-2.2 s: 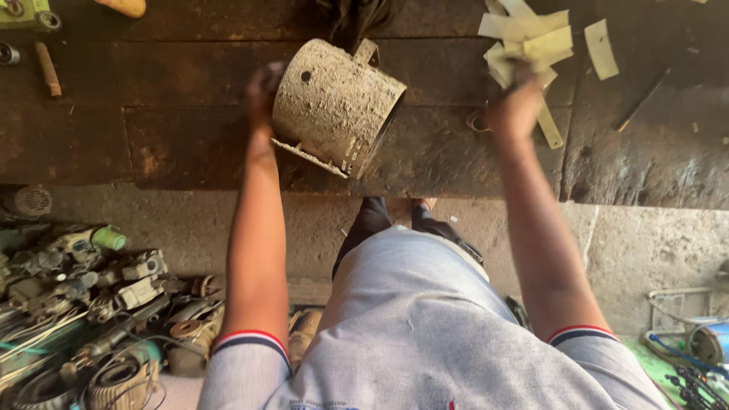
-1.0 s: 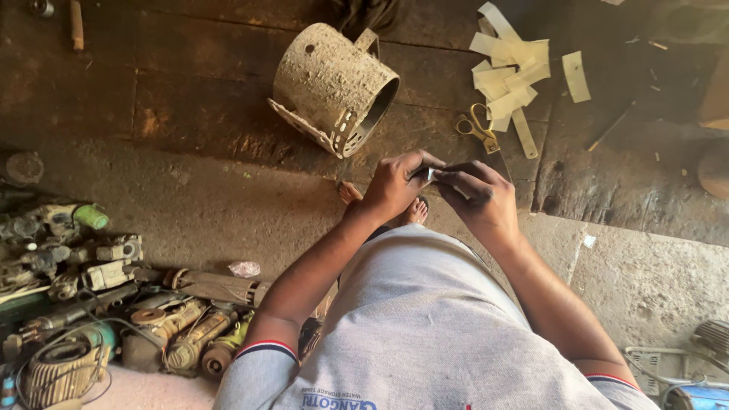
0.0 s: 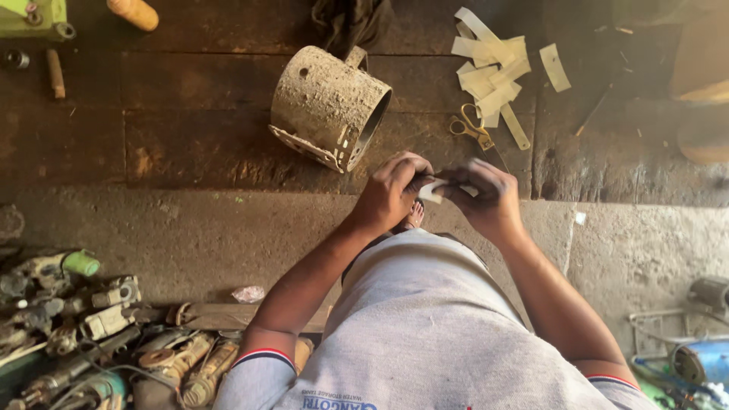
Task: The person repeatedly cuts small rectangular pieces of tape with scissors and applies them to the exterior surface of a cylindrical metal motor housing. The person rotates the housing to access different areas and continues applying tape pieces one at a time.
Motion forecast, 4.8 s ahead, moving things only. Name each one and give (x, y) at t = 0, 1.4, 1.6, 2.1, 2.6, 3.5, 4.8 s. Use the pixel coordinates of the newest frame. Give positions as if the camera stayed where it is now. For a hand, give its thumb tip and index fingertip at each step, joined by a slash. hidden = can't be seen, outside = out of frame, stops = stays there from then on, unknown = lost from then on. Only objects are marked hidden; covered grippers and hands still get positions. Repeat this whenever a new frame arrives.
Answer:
brass-handled scissors: (482, 137) (482, 137) (482, 137) (482, 137) (466, 130) (463, 158) (465, 145)
translucent white tape strip: (433, 190) (415, 185) (419, 186) (424, 180) (419, 160) (414, 135) (406, 131)
left hand: (429, 179)/(427, 169) (415, 171)/(419, 164) (421, 171)/(422, 160) (428, 166)/(424, 161) (431, 139)/(428, 142) (416, 167)/(423, 148) (432, 141)/(432, 134)
right hand: (438, 186)/(443, 174) (430, 178)/(436, 174) (431, 175)/(435, 166) (434, 178)/(438, 164) (457, 132)/(472, 109) (443, 151)/(436, 138) (453, 135)/(468, 130)

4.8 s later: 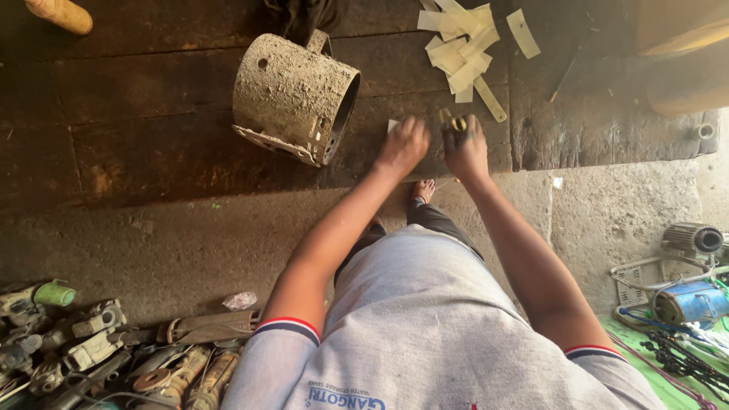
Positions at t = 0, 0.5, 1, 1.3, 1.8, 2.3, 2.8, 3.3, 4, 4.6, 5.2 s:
translucent white tape strip: (395, 128) (410, 130) (412, 127) (397, 136) (402, 160) (334, 151) (329, 158) (324, 165) (345, 176) (326, 154) hidden
left hand: (423, 135)/(422, 127) (414, 159)/(422, 138) (417, 158)/(425, 146) (416, 156)/(425, 147) (389, 160)/(387, 146) (345, 199)/(333, 193) (339, 206)/(328, 201) (338, 200)/(328, 194) (324, 182)/(333, 190) (326, 197)/(330, 197) (332, 200)/(336, 199)
right hand: (445, 127)/(459, 121) (438, 136)/(440, 125) (444, 140)/(436, 126) (436, 126)/(437, 108) (402, 176)/(401, 148) (337, 154)/(339, 142) (326, 151)/(334, 129) (330, 171)/(334, 157) (342, 186)/(338, 162) (328, 152)/(331, 148) (321, 155)/(325, 142)

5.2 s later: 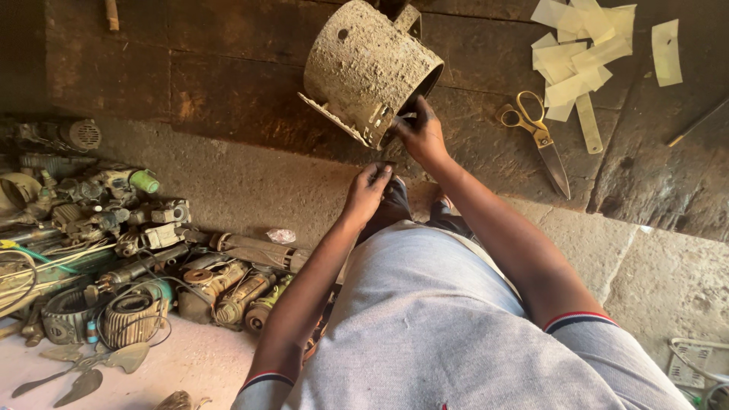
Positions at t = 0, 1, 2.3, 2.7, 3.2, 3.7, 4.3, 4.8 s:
cylindrical metal motor housing: (371, 73) (371, 73) (378, 67) (373, 73) (373, 73) (377, 90) stops
translucent white tape strip: hidden hidden hidden hidden hidden hidden (581, 105) (506, 186)
left hand: (390, 169)/(394, 170) (280, 67)/(283, 61) (308, 56)/(332, 54) (309, 57)/(333, 54) (301, 55)/(322, 49) (269, 118)/(291, 103) (366, 170)/(384, 165) (493, 188)/(510, 173)
right hand: (393, 122)/(402, 110) (402, 123)/(405, 112) (404, 114)/(408, 106) (562, 76)/(589, 62) (587, 83)/(599, 77) (581, 86)/(603, 59) (583, 125)/(607, 93) (514, 192)/(531, 173)

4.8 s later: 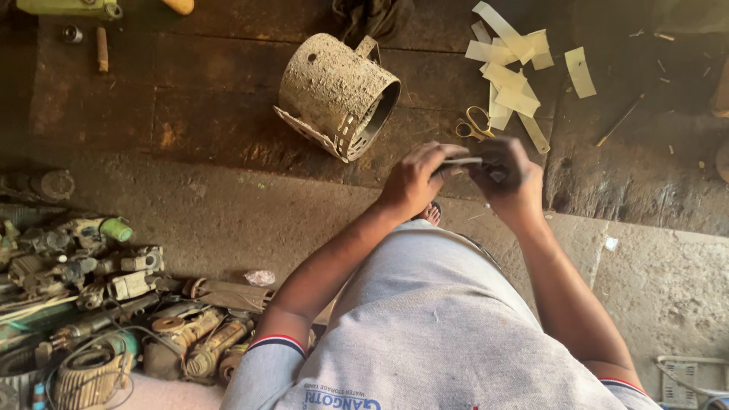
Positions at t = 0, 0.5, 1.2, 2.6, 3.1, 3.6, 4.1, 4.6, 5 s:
brass-handled scissors: (486, 138) (486, 138) (486, 138) (486, 138) (486, 138) (486, 138) (488, 129) (483, 155) (494, 148)
translucent white tape strip: (461, 162) (443, 162) (432, 174) (420, 179) (432, 174) (440, 186) (423, 133) (439, 132) (443, 127)
left hand: (450, 167)/(462, 149) (439, 161)/(444, 148) (431, 168)/(435, 153) (421, 174)/(423, 166) (433, 167)/(436, 156) (443, 170)/(443, 165) (444, 148)/(444, 147) (439, 159)/(451, 142) (444, 169)/(451, 145)
right hand: (469, 166)/(481, 147) (452, 175)/(451, 162) (440, 164)/(449, 161) (431, 191)/(430, 177) (444, 172)/(450, 169) (453, 177)/(454, 170) (479, 132)/(492, 108) (467, 145)/(470, 128) (471, 144)/(471, 130)

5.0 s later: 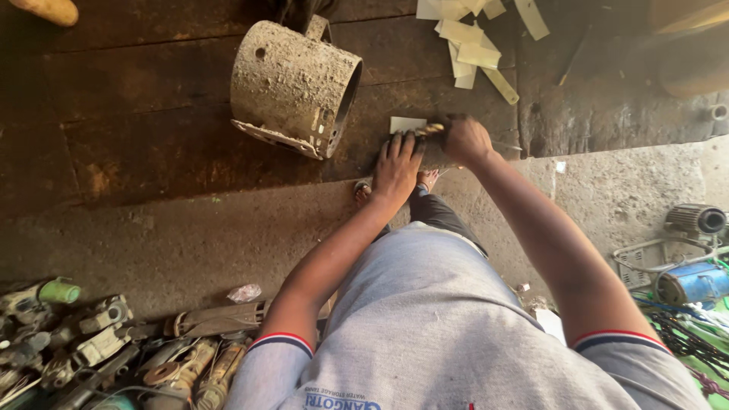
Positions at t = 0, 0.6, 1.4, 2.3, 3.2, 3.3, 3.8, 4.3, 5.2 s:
brass-handled scissors: (461, 134) (458, 151) (460, 148) (458, 142) (462, 125) stops
translucent white tape strip: (408, 125) hidden hidden (407, 123) (407, 147) (401, 161) (347, 154) (330, 164) (333, 153)
left hand: (418, 168)/(420, 142) (418, 141)/(428, 136) (418, 131)/(415, 135) (416, 169)/(418, 145) (390, 149)/(391, 135) (384, 153)/(382, 140) (349, 188)/(343, 185) (344, 206)/(339, 198) (344, 205)/(339, 198)
right hand: (438, 135)/(435, 121) (437, 136)/(441, 140) (438, 134)/(449, 130) (441, 140)/(433, 126) (411, 171)/(412, 137) (401, 173)/(397, 144) (355, 163)/(353, 146) (330, 159)/(325, 154) (322, 143)/(321, 133)

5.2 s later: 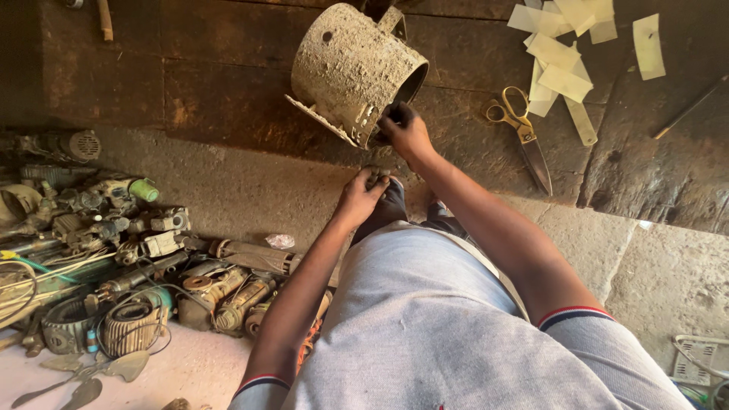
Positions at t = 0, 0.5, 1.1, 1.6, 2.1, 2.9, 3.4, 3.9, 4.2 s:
cylindrical metal motor housing: (358, 75) (358, 75) (358, 75) (372, 71) (369, 66) (369, 77) (364, 94) (362, 121) (365, 123)
translucent white tape strip: (565, 83) (565, 83) (565, 83) (565, 83) (565, 83) (565, 83) (573, 100) (563, 146) (539, 172)
left hand: (386, 181)/(384, 173) (365, 167)/(358, 162) (288, 62)/(306, 60) (302, 68)/(325, 64) (298, 68)/(320, 63) (292, 69)/(314, 65) (305, 119)/(299, 94) (305, 112)/(319, 116) (303, 100)/(312, 114)
right hand: (383, 116)/(385, 107) (385, 129)/(399, 111) (391, 125)/(394, 122) (392, 125)/(396, 121) (392, 120)/(399, 112) (410, 129)/(412, 118) (574, 106)/(599, 93) (568, 147)/(578, 143) (548, 168)/(559, 154)

